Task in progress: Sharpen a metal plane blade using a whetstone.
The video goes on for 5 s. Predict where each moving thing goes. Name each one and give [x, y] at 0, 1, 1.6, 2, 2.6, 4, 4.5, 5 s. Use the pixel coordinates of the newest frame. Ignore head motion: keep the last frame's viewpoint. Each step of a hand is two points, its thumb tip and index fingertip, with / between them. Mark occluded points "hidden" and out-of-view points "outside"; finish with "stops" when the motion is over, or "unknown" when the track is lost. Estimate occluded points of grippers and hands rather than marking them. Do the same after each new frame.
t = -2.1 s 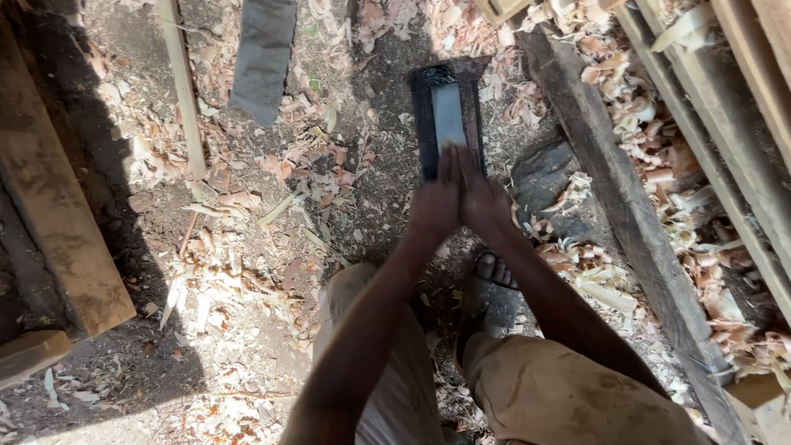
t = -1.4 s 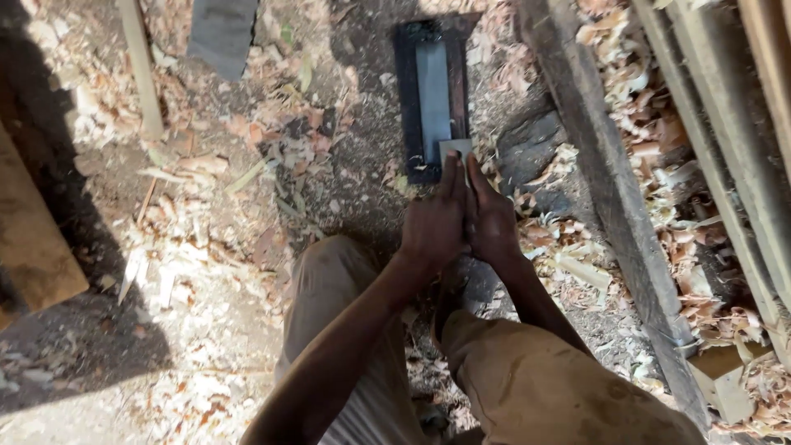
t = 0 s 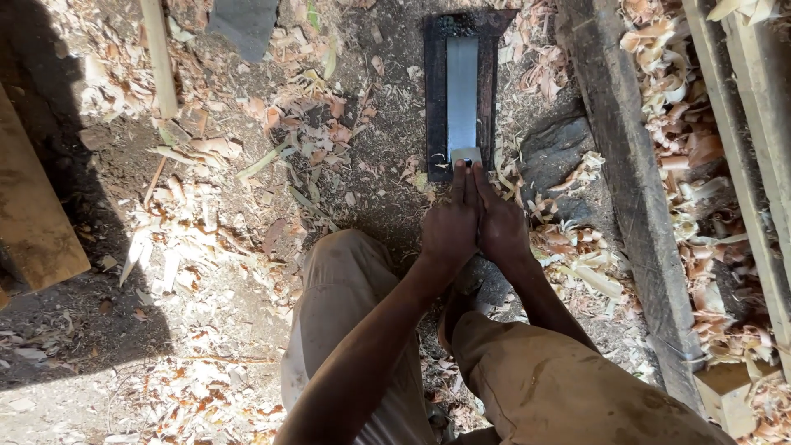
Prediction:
slotted metal plane blade: [468, 173] [472, 142] [464, 201] [460, 105] [483, 99] [503, 180] [494, 167] [484, 177]
whetstone in dark wooden holder: [462, 95] [462, 95] [462, 95] [462, 95] [462, 95] [481, 151] [507, 148] [507, 148]
left hand: [470, 224]/[473, 169] [470, 191]/[477, 134] [468, 248]/[469, 196] [457, 146]/[461, 96] [489, 123]/[480, 88] [496, 214]/[427, 204] [494, 242]/[482, 200] [489, 248]/[486, 195]
right hand: [477, 201]/[477, 162] [478, 166]/[476, 129] [480, 235]/[475, 191] [484, 236]/[477, 188] [501, 91]/[476, 118] [506, 195]/[506, 159] [499, 186]/[484, 150] [486, 199]/[468, 178]

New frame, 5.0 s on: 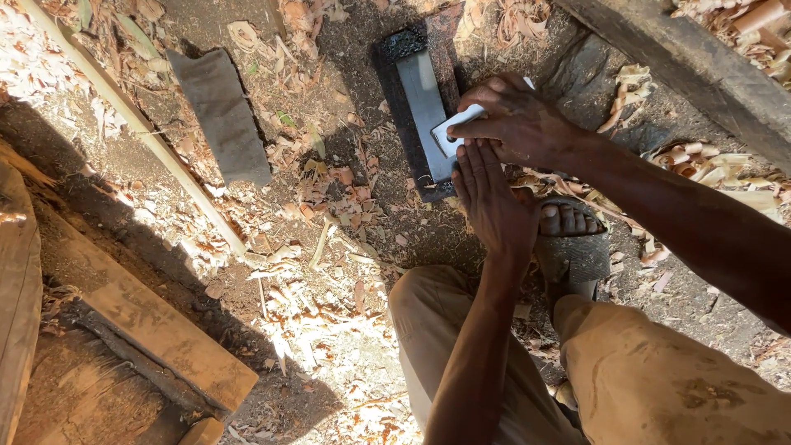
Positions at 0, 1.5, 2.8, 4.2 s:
slotted metal plane blade: [472, 124] [495, 103] [473, 149] [577, 168]
left hand: [520, 195]/[480, 144] [504, 173]/[516, 153] [502, 154]/[484, 170] [564, 184]/[567, 166]
right hand: [495, 141]/[456, 134] [501, 122]/[486, 94] [558, 203]/[575, 168] [600, 69]/[593, 107]

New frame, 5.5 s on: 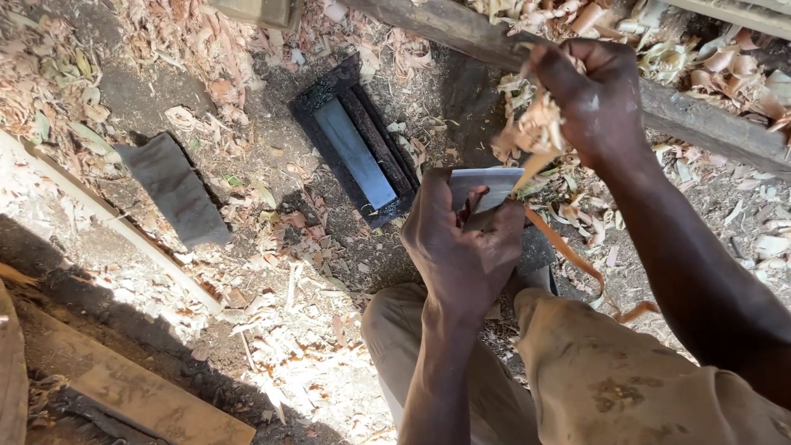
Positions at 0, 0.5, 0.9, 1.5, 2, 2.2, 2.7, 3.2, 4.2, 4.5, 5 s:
slotted metal plane blade: [482, 192] [497, 192] [498, 191] [492, 192] [487, 189] [490, 185] [453, 193] [429, 181] [423, 164] [411, 166] [430, 166]
left hand: [519, 193]/[476, 191] [510, 207]/[485, 186] [493, 216]/[490, 155] [488, 214]/[486, 161] [502, 199]/[481, 155] [483, 205]/[465, 151] [489, 175]/[439, 144] [364, 221]/[353, 222] [371, 213]/[363, 209] [371, 212]/[364, 208] [371, 205]/[363, 202]
right hand: [541, 51]/[530, 87] [546, 116]/[552, 100] [563, 90]/[552, 114] [534, 136]/[545, 113] [512, 203]/[484, 192] [499, 168]/[487, 163] [464, 227]/[441, 173] [410, 175]/[414, 162] [409, 156]/[418, 143] [392, 163]/[401, 143] [418, 161]/[415, 156]

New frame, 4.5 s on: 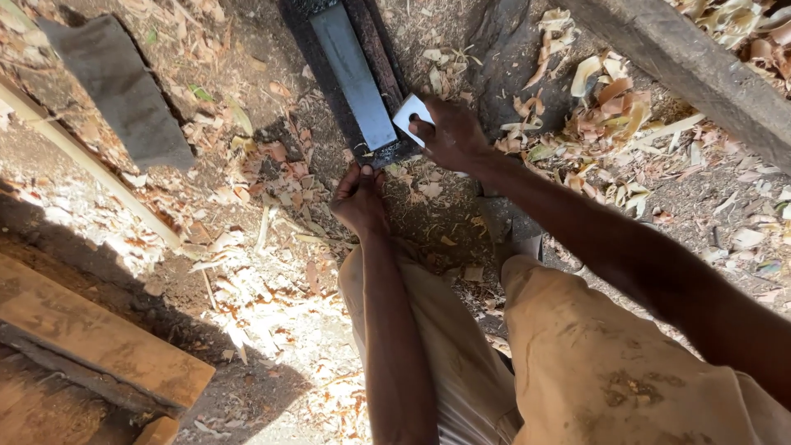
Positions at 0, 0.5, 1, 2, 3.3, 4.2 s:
slotted metal plane blade: [423, 126] [448, 130] [434, 136] [465, 152] [521, 171] [504, 148]
left hand: [367, 171]/[360, 165] [370, 164]/[361, 158] [369, 166]/[361, 163] [376, 161]/[368, 157] [482, 149]/[446, 141] [518, 175]/[494, 152]
right hand: [403, 120]/[414, 98] [436, 122]/[432, 116] [402, 117]/[409, 124] [435, 143]/[454, 144] [518, 149]/[516, 146] [628, 126]/[642, 75]

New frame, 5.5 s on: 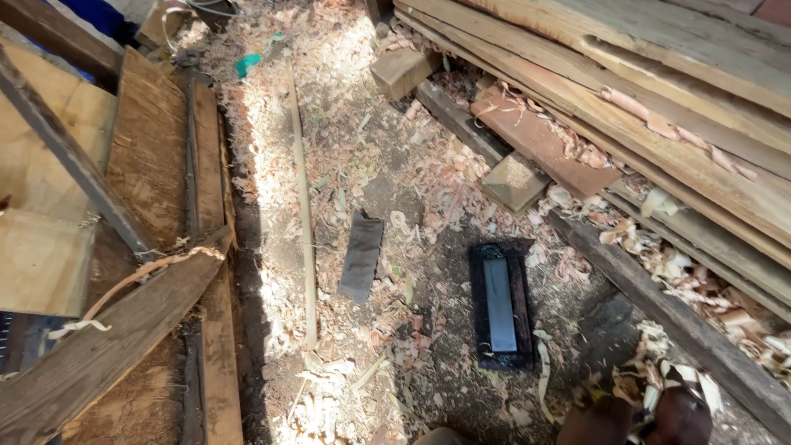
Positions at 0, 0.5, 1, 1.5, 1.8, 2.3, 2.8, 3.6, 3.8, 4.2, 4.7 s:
slotted metal plane blade: hidden [542, 351] [543, 352] [547, 360] [555, 369] [547, 361] [568, 354] [515, 305] [497, 283] [496, 270] [509, 333]
right hand: [628, 361]/[637, 375] [663, 389]/[679, 364] [591, 369]/[596, 342] [567, 377]/[566, 361] [572, 382]/[567, 380] [567, 378]/[566, 374] [582, 372]/[579, 356] [525, 304]/[523, 281] [503, 289]/[502, 266] [498, 272]/[495, 269] [519, 342]/[511, 313]

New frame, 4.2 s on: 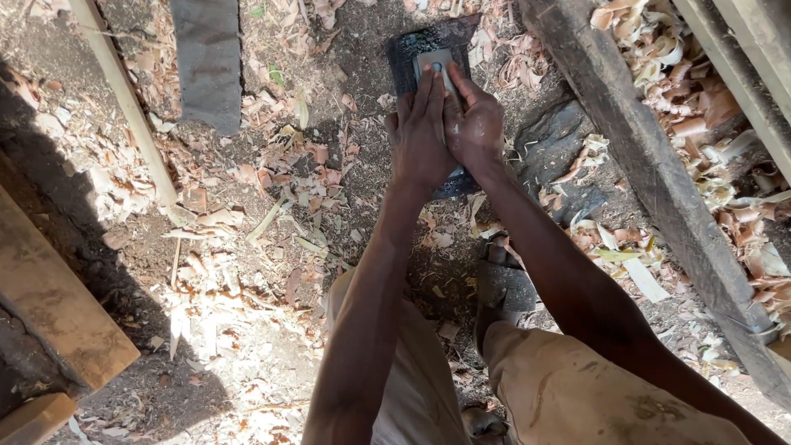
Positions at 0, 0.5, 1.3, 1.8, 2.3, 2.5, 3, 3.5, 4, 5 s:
slotted metal plane blade: [441, 89] [455, 175] [469, 181] [456, 166] [453, 107] [463, 183] [456, 98] [449, 124] [476, 226] [497, 174]
whetstone in dark wooden holder: [438, 105] [438, 105] [438, 105] [438, 105] [438, 105] [438, 105] [438, 105] [438, 105] [438, 105] [434, 143]
left hand: [467, 136]/[436, 75] [467, 210]/[458, 165] [480, 223]/[471, 172] [468, 208]/[459, 159] [464, 156]/[457, 106] [471, 231]/[464, 176] [460, 138]/[452, 90] [461, 182]/[455, 129] [491, 268]/[474, 214] [455, 219]/[391, 202]
right hand: [446, 93]/[441, 87] [466, 185]/[459, 150] [483, 192]/[475, 161] [463, 176]/[453, 150] [457, 134]/[448, 108] [475, 197]/[466, 164] [475, 98]/[452, 119] [464, 205]/[460, 174] [493, 247]/[498, 208] [503, 189]/[498, 155]

